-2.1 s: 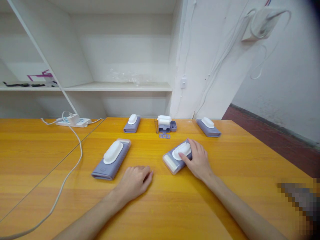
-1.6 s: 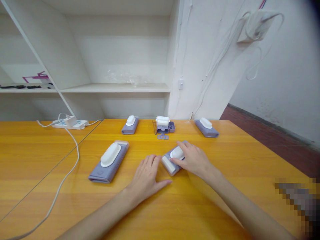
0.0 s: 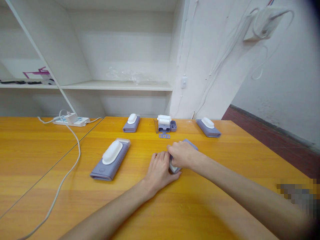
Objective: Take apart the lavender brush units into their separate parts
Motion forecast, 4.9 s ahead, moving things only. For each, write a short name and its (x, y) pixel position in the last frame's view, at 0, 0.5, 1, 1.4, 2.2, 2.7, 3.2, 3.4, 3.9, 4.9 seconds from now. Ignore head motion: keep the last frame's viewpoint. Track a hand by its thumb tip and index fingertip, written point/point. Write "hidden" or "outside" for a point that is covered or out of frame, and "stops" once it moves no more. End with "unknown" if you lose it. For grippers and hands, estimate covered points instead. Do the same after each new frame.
lavender brush body: (177, 165) (174, 163) (175, 159) (176, 160) (182, 158) (182, 157) (182, 162) stops
white oval brush handle: hidden (173, 155) (176, 152) (177, 151) (186, 150) (185, 150) (184, 155) stops
clear plastic cap: (174, 169) (169, 167) (169, 165) (169, 165) (155, 156) (154, 148) stops
white lint roller: (174, 167) (169, 165) (169, 164) (169, 165) (172, 157) (172, 156) (170, 162) (170, 161) (169, 160) (168, 163)
lavender end cap: (190, 145) (189, 148) (187, 151) (186, 153) (196, 154) (195, 156) (196, 160) stops
left hand: (179, 172)/(172, 160) (175, 171)/(172, 156) (175, 170)/(171, 153) (176, 171)/(171, 152) (159, 158)/(157, 146) (156, 154)/(157, 144) (181, 174)/(166, 161) (179, 172)/(166, 161) (177, 173)/(166, 159) (181, 173)/(167, 161)
right hand: (174, 157)/(172, 155) (173, 157)/(173, 154) (173, 157)/(175, 142) (176, 157)/(178, 142) (183, 154)/(190, 138) (183, 162)/(189, 138) (184, 169)/(187, 143) (185, 167)/(187, 142) (184, 166)/(187, 142) (183, 169)/(186, 143)

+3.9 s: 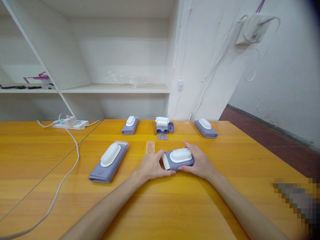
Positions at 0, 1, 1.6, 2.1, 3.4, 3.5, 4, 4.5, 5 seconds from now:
white lint roller: (166, 161) (165, 164) (164, 160) (153, 140) (148, 147) stops
lavender end cap: (193, 159) (192, 161) (192, 160) (192, 158) (177, 180) (179, 180) (182, 181) stops
left hand: (174, 173)/(163, 160) (177, 174)/(164, 162) (175, 168)/(162, 156) (157, 139)/(151, 139) (173, 155)/(173, 145) (179, 165)/(176, 148) (188, 192)/(177, 149) (187, 190)/(176, 147) (188, 191)/(175, 147)
right hand: (181, 167)/(184, 143) (180, 169)/(182, 144) (180, 165)/(184, 143) (179, 165)/(184, 142) (186, 156)/(183, 147) (187, 154)/(184, 146) (183, 155)/(179, 146) (182, 146)/(177, 145) (180, 145)/(176, 145)

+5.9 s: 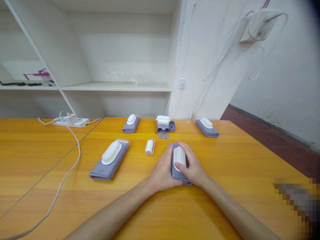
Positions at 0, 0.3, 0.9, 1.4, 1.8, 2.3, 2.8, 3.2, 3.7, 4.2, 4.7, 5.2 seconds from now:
white oval brush handle: (179, 157) (180, 158) (179, 159) (179, 160) (180, 159) (179, 160) (177, 161) (177, 159) (177, 160) (179, 156) (191, 138) (202, 154)
left hand: (188, 186)/(174, 145) (188, 186)/(174, 145) (188, 187)/(174, 145) (188, 186)/(174, 145) (188, 186)/(178, 147) (188, 188)/(175, 145) (188, 188)/(175, 145) (188, 186)/(178, 147) (188, 188)/(175, 144) (188, 187)/(176, 147) (188, 187)/(175, 145) (188, 188)/(180, 153)
right hand: (176, 163)/(177, 144) (178, 171)/(180, 145) (179, 169)/(176, 148) (179, 173)/(176, 146) (182, 168)/(172, 149) (184, 173)/(171, 150) (186, 172)/(175, 154) (185, 168)/(174, 154) (183, 168)/(175, 154) (186, 161)/(179, 152) (194, 143)/(188, 130) (203, 158)/(198, 145)

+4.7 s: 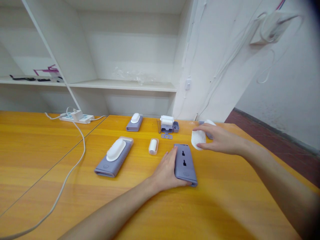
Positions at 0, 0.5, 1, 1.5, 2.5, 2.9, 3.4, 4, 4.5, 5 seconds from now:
lavender brush body: (185, 162) (185, 162) (180, 152) (178, 145) (179, 142) (180, 142) (180, 140) (180, 140) (181, 138) (182, 138)
white oval brush handle: (198, 139) (207, 156) (210, 155) stops
lavender end cap: (186, 177) (186, 178) (182, 166) (179, 163) (181, 161) (183, 162) (183, 160) (184, 160) (184, 157) (185, 157)
left hand: (192, 188)/(179, 146) (192, 189)/(184, 153) (186, 169)/(179, 147) (181, 156)/(166, 137) (180, 139)/(174, 131) (179, 136)/(176, 132) (179, 134)/(176, 130) (178, 133)/(175, 130) (180, 132)/(176, 131) (182, 130)/(179, 132)
right hand: (199, 144)/(193, 131) (207, 160)/(202, 147) (189, 149)/(189, 146) (178, 165)/(175, 158) (179, 160)/(177, 156) (180, 160)/(178, 153) (181, 159)/(178, 155) (182, 157)/(179, 156) (182, 155)/(180, 155) (183, 154)/(181, 155)

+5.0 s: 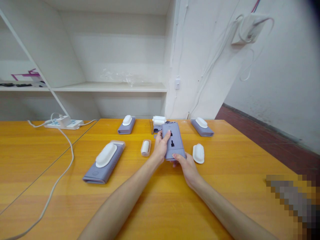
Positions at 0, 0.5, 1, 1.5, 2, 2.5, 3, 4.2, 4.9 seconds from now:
lavender brush body: (173, 138) (173, 139) (174, 139) (175, 141) (174, 142) (170, 145) (165, 147) (168, 146) (167, 144)
lavender end cap: (175, 156) (176, 157) (177, 156) (174, 160) (175, 162) (178, 168) (167, 169) (170, 168) (170, 165)
left hand: (171, 130)/(169, 131) (170, 132)/(169, 131) (172, 130)/(169, 131) (175, 133)/(170, 130) (176, 149)/(164, 136) (181, 152)/(165, 136) (165, 141)/(169, 140) (170, 138)/(169, 138) (166, 136)/(166, 137)
right hand: (174, 154)/(172, 155) (174, 154)/(173, 155) (175, 154)/(174, 154) (174, 158)/(170, 154) (171, 160)/(170, 154) (168, 167)/(174, 159) (169, 167)/(165, 163) (169, 167)/(165, 158) (171, 162)/(166, 157)

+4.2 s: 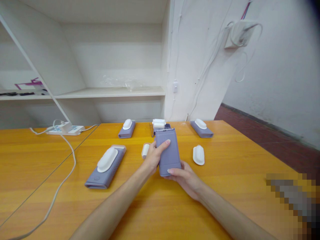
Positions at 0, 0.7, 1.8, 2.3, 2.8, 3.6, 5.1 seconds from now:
lavender brush body: (167, 149) (166, 147) (168, 145) (170, 142) (171, 143) (173, 140) (165, 138)
lavender end cap: (170, 170) (171, 168) (174, 165) (175, 160) (176, 160) (177, 156) (172, 162)
left hand: (169, 141)/(169, 141) (165, 139)/(166, 140) (166, 138)/(168, 140) (169, 134)/(169, 137) (170, 134)/(170, 137) (172, 132)/(172, 135) (164, 130)/(165, 132)
right hand: (170, 170)/(166, 161) (171, 164)/(167, 160) (172, 161)/(169, 160) (174, 159)/(171, 156) (176, 156)/(172, 154) (177, 155)/(174, 153) (173, 162)/(171, 158)

